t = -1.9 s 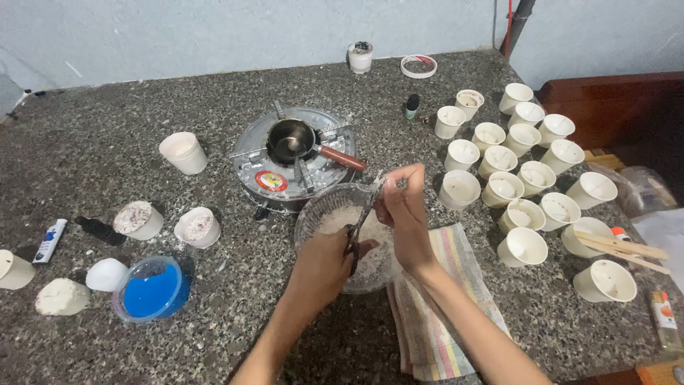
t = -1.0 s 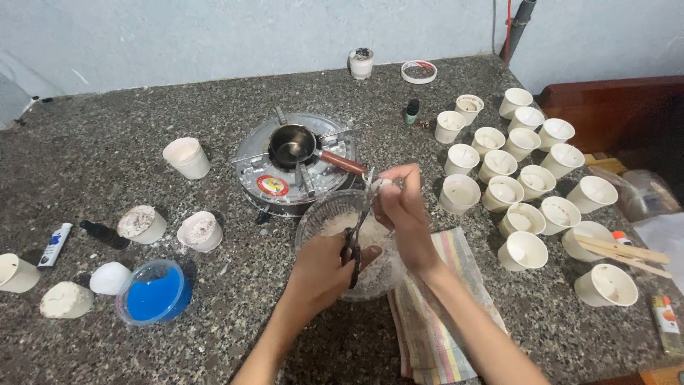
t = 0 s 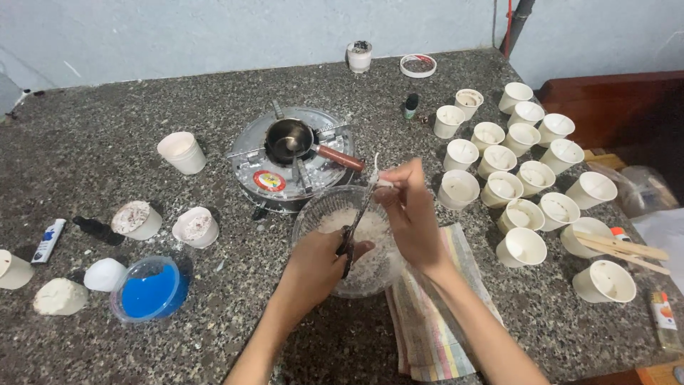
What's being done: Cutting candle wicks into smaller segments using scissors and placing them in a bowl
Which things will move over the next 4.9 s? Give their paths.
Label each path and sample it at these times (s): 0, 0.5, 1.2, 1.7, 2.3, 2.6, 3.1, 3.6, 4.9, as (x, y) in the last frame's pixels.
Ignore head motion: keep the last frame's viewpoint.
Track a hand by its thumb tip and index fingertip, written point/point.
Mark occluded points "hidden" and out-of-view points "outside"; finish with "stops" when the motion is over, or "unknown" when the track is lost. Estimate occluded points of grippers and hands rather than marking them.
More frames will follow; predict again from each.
white wax piece with wick: (381, 179) (385, 174) (373, 179) (368, 182) (373, 179) (376, 177) (370, 180) (375, 184) (365, 180)
left hand: (350, 248)/(350, 241) (350, 246)/(347, 250) (377, 247)/(345, 260) (365, 246)/(338, 252) (344, 251)/(342, 248) (346, 246)/(344, 252) (373, 244)/(341, 262) (348, 253)/(338, 250) (371, 243)/(340, 256)
right hand: (379, 186)/(386, 178) (384, 180)/(389, 173) (386, 178)/(378, 181) (381, 185)/(377, 197) (388, 180)/(385, 191) (391, 177)/(388, 190) (382, 177)/(383, 197) (384, 184)/(388, 202) (370, 192)/(371, 199)

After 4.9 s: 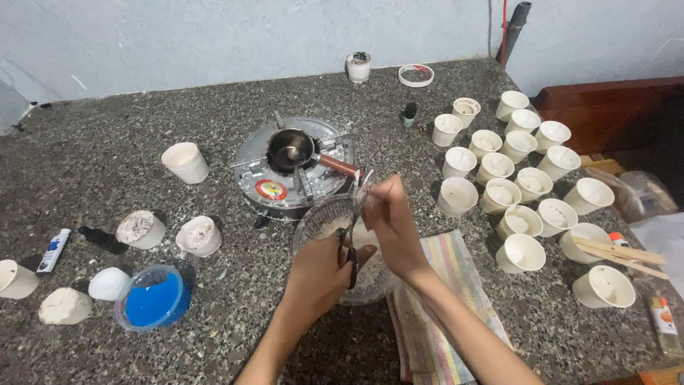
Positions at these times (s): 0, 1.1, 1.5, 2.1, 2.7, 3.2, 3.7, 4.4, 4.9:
white wax piece with wick: (364, 188) (383, 186) (374, 192) (376, 190) (382, 187) (383, 189) (375, 188) stops
left hand: (372, 250)/(341, 264) (342, 258)/(336, 259) (349, 260)/(338, 261) (357, 253)/(342, 260) (355, 252)/(342, 263) (362, 253)/(339, 262) (344, 258)/(337, 262) (363, 250)/(339, 259) (344, 256)/(335, 264)
right hand: (370, 200)/(371, 207) (387, 184)/(390, 200) (378, 195)/(377, 207) (379, 194)/(388, 207) (388, 187)/(392, 206) (386, 183)/(390, 198) (378, 194)/(388, 211) (377, 194)/(384, 209) (380, 190)/(385, 205)

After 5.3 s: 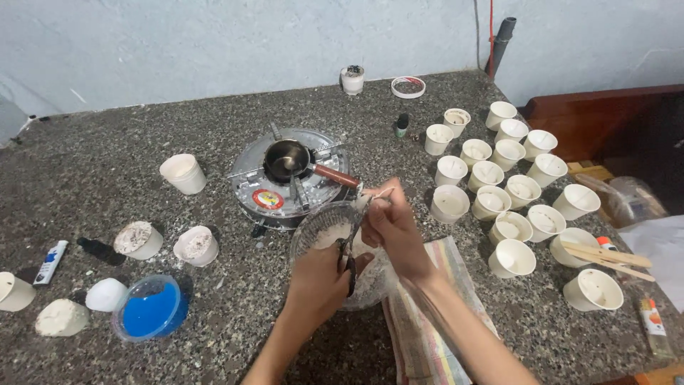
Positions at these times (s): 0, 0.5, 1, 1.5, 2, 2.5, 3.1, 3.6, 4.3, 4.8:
left hand: (345, 268)/(335, 269) (343, 267)/(334, 268) (369, 256)/(339, 275) (364, 257)/(338, 272) (374, 260)/(338, 280) (348, 264)/(336, 275) (352, 263)/(341, 269) (346, 264)/(340, 266) (350, 267)/(341, 261) (348, 264)/(341, 255)
right hand: (371, 203)/(370, 206) (375, 203)/(372, 207) (374, 202)/(379, 212) (374, 202)/(381, 215) (376, 203)/(379, 208) (368, 205)/(377, 220) (374, 204)/(379, 211) (375, 203)/(381, 211) (376, 205)/(375, 204) (390, 199)/(383, 198)

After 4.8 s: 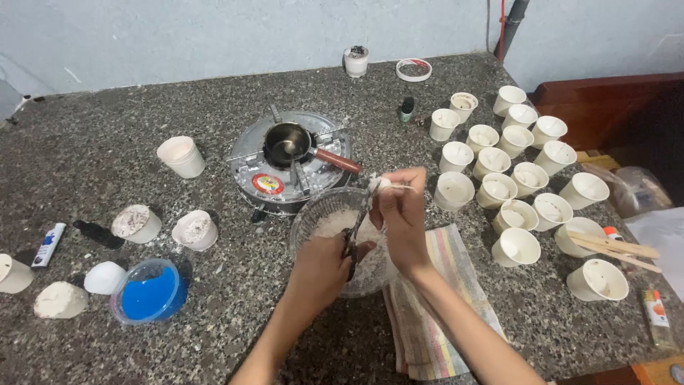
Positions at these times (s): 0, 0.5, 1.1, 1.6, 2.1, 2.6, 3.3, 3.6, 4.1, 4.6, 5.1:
left hand: (349, 251)/(342, 242) (354, 249)/(348, 259) (372, 243)/(348, 258) (352, 249)/(343, 246) (345, 249)/(336, 259) (348, 252)/(338, 250) (355, 251)/(350, 255) (353, 255)/(341, 229) (346, 254)/(337, 233) (349, 252)/(338, 229) (348, 250)/(335, 246)
right hand: (394, 185)/(387, 184) (400, 183)/(391, 177) (387, 184)/(379, 184) (384, 184)/(383, 183) (390, 180)/(392, 184) (381, 185)/(381, 192) (393, 174)/(381, 189) (384, 171)/(365, 201) (377, 169)/(367, 203) (385, 168)/(371, 203) (390, 158)/(369, 196)

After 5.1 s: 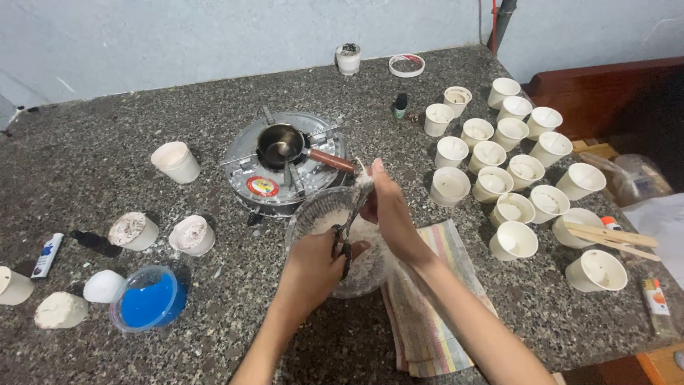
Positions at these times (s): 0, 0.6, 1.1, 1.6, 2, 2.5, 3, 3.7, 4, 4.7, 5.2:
left hand: (345, 249)/(333, 245) (343, 249)/(331, 236) (336, 248)/(322, 226) (343, 250)/(323, 224) (343, 250)/(332, 243) (343, 251)/(331, 255) (344, 252)/(333, 255) (346, 252)/(339, 252) (346, 253)/(340, 248) (349, 249)/(344, 254) (347, 249)/(336, 251)
right hand: (382, 155)/(363, 195) (380, 174)/(365, 202) (361, 186)/(349, 191) (375, 185)/(364, 183) (372, 184)/(370, 185) (369, 183)/(363, 179) (368, 187)/(376, 191) (365, 190)/(364, 191) (375, 187)/(371, 187) (377, 178)/(373, 184) (368, 188)/(366, 193)

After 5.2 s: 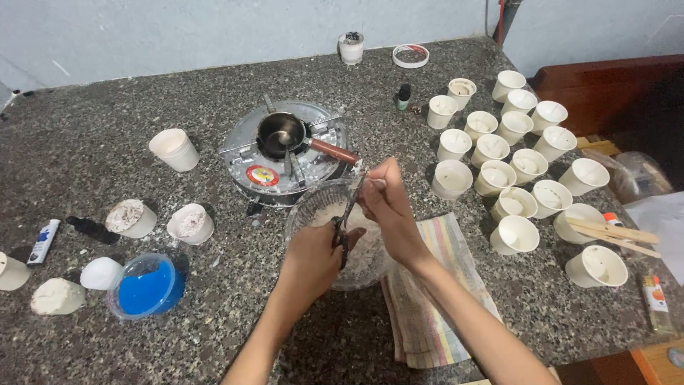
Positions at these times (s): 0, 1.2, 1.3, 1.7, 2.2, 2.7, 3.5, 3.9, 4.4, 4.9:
left hand: (347, 240)/(336, 243) (338, 242)/(331, 245) (339, 240)/(331, 244) (342, 241)/(335, 239) (338, 245)/(334, 242) (342, 242)/(335, 223) (339, 244)/(332, 238) (337, 244)/(330, 235) (338, 242)/(330, 231) (344, 243)/(336, 245)

